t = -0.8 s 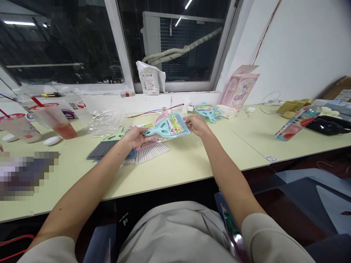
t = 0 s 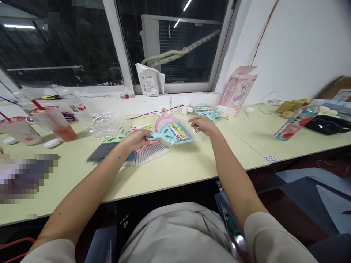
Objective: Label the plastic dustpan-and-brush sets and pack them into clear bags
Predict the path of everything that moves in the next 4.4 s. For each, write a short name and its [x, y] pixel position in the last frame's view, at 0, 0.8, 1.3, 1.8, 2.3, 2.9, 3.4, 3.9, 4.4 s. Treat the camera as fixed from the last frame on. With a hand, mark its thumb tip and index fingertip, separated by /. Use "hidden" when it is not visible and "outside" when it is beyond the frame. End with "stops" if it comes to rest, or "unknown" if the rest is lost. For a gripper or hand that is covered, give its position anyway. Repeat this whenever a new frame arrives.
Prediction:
bagged blue dustpan-and-brush set: [172, 134] [184, 152] [184, 158] [181, 157] [182, 157] [187, 159] [188, 161] [188, 162] [189, 163]
left hand: [152, 136]/[154, 130] [173, 147]/[175, 145] [177, 151]/[180, 153] [173, 140]/[183, 134] [174, 141]/[178, 140] [170, 141]/[172, 144] [167, 146]/[178, 150] [174, 148]/[179, 145] [173, 153]/[182, 156]
right hand: [191, 125]/[190, 122] [191, 138]/[190, 136] [190, 140]/[183, 138] [187, 144]/[184, 138] [192, 142]/[186, 141] [192, 143]/[192, 143] [194, 144]/[189, 147] [198, 146]/[192, 147] [197, 149]/[193, 155]

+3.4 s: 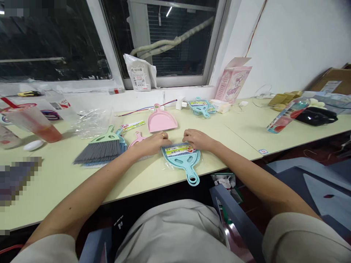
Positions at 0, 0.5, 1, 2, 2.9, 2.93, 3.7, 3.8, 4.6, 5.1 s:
left hand: [160, 144]/[172, 147] [168, 146]/[173, 143] [167, 151]/[176, 154] [174, 154]/[180, 152] [171, 155]/[175, 156] [171, 155]/[175, 156] [162, 149]/[170, 153] [161, 147]/[170, 151] [162, 147]/[166, 153] [161, 147]/[166, 152]
right hand: [188, 140]/[183, 144] [192, 142]/[186, 144] [191, 146]/[187, 151] [187, 147]/[187, 150] [196, 144]/[192, 149] [196, 144]/[192, 149] [197, 144]/[194, 144] [198, 143]/[194, 143] [197, 141]/[194, 141] [197, 135]/[197, 136]

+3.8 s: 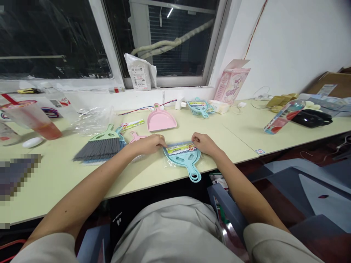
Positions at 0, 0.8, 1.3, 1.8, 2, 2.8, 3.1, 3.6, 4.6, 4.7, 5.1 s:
bagged blue dustpan-and-brush set: [183, 156] [185, 154] [186, 153] [185, 148] [197, 137] [196, 126] [196, 127] [195, 133] stops
left hand: [160, 145]/[168, 150] [161, 145]/[164, 151] [160, 145]/[165, 150] [165, 144]/[168, 146] [162, 141]/[166, 141] [165, 146]/[166, 148] [165, 147]/[166, 148] [165, 147]/[166, 148] [113, 124]/[108, 123] [124, 127]/[121, 126] [141, 137]/[141, 138]
right hand: [196, 142]/[193, 143] [196, 140]/[193, 140] [195, 134]/[195, 136] [186, 161]/[183, 148] [199, 146]/[197, 136] [205, 133]/[198, 124] [200, 130]/[198, 128] [206, 134]/[202, 136] [167, 123]/[162, 126] [156, 124]/[152, 126] [173, 119]/[174, 117]

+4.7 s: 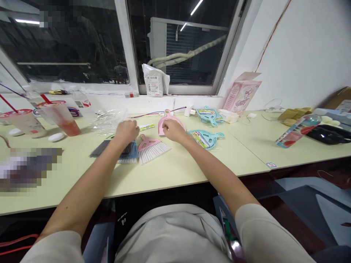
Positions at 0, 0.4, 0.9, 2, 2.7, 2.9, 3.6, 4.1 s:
pink dustpan: [167, 122] [167, 122] [170, 125] [172, 110] [175, 119] [174, 121] [162, 137] [163, 143]
pink brush with white bristles: [150, 148] [150, 148] [153, 151] [155, 155] [162, 152] [163, 130] [161, 136] [163, 142]
left hand: [137, 129]/[134, 128] [152, 139]/[151, 140] [156, 143]/[154, 141] [151, 148]/[154, 142] [153, 141]/[156, 138] [154, 120]/[154, 116] [155, 127]/[154, 130] [161, 132]/[159, 134]
right hand: [167, 128]/[163, 130] [183, 125]/[184, 123] [185, 125]/[183, 124] [178, 125]/[179, 121] [181, 120]/[181, 117] [174, 124]/[174, 119] [164, 130]/[163, 127] [163, 129]/[169, 135]

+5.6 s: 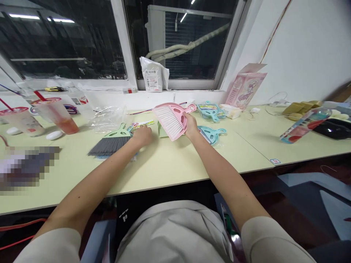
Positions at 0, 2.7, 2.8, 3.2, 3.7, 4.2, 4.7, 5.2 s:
pink dustpan: [173, 119] [171, 124] [171, 124] [170, 125] [169, 128] [167, 127] [166, 126] [166, 129]
pink brush with white bristles: [173, 120] [173, 128] [173, 127] [171, 125] [170, 128] [168, 126] [167, 126] [166, 128]
colorful paper label strip: [144, 124] [165, 122] [169, 126] [168, 130] [167, 132] [165, 129] [164, 128] [165, 133]
clear plastic bag: hidden hidden hidden hidden hidden hidden [111, 115] [128, 106]
left hand: [149, 136]/[149, 133] [165, 125]/[168, 114] [169, 130]/[170, 118] [169, 136]/[169, 132] [166, 136]/[167, 132] [127, 114]/[127, 113] [120, 122]/[112, 125] [130, 116]/[128, 110]
right hand: [181, 113]/[180, 112] [176, 117]/[177, 119] [176, 118]/[176, 119] [176, 117]/[176, 119] [174, 121]/[174, 121] [176, 120]/[175, 120] [174, 123]/[174, 121] [169, 125]/[167, 123]

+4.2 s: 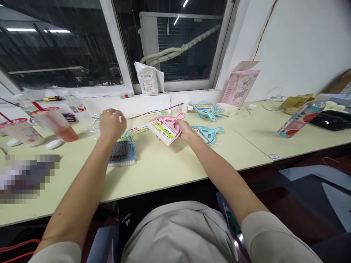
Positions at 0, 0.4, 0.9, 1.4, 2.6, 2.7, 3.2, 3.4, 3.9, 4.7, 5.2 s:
pink dustpan: [166, 128] [164, 128] [164, 130] [174, 132] [166, 146] [166, 145] [166, 140] [165, 137] [164, 132] [164, 129] [160, 128]
pink brush with white bristles: [167, 127] [165, 127] [164, 130] [172, 131] [166, 145] [166, 144] [165, 139] [165, 135] [163, 131] [162, 129] [160, 128]
colorful paper label strip: [163, 130] [162, 130] [163, 134] [176, 134] [168, 149] [168, 148] [166, 142] [166, 139] [164, 133] [163, 131] [161, 128]
clear plastic bag: hidden [109, 120] [126, 110] [156, 119] [157, 122] [157, 122] [156, 121] [155, 122] [153, 123] [149, 124] [146, 129]
left hand: [125, 118]/[125, 117] [118, 126]/[111, 130] [128, 120]/[126, 114] [150, 137]/[155, 133] [151, 132]/[152, 134] [152, 132]/[153, 134] [155, 133]/[157, 134] [155, 132]/[157, 134] [153, 132]/[155, 133] [157, 130]/[159, 125] [151, 129]/[155, 126]
right hand: [174, 121]/[173, 120] [172, 124]/[172, 122] [167, 126]/[164, 125] [174, 128]/[172, 129] [166, 139]/[169, 137] [166, 139]/[169, 136] [172, 134]/[168, 130] [171, 129]/[168, 126] [172, 121]/[168, 119] [172, 116]/[166, 119] [172, 117]/[168, 119]

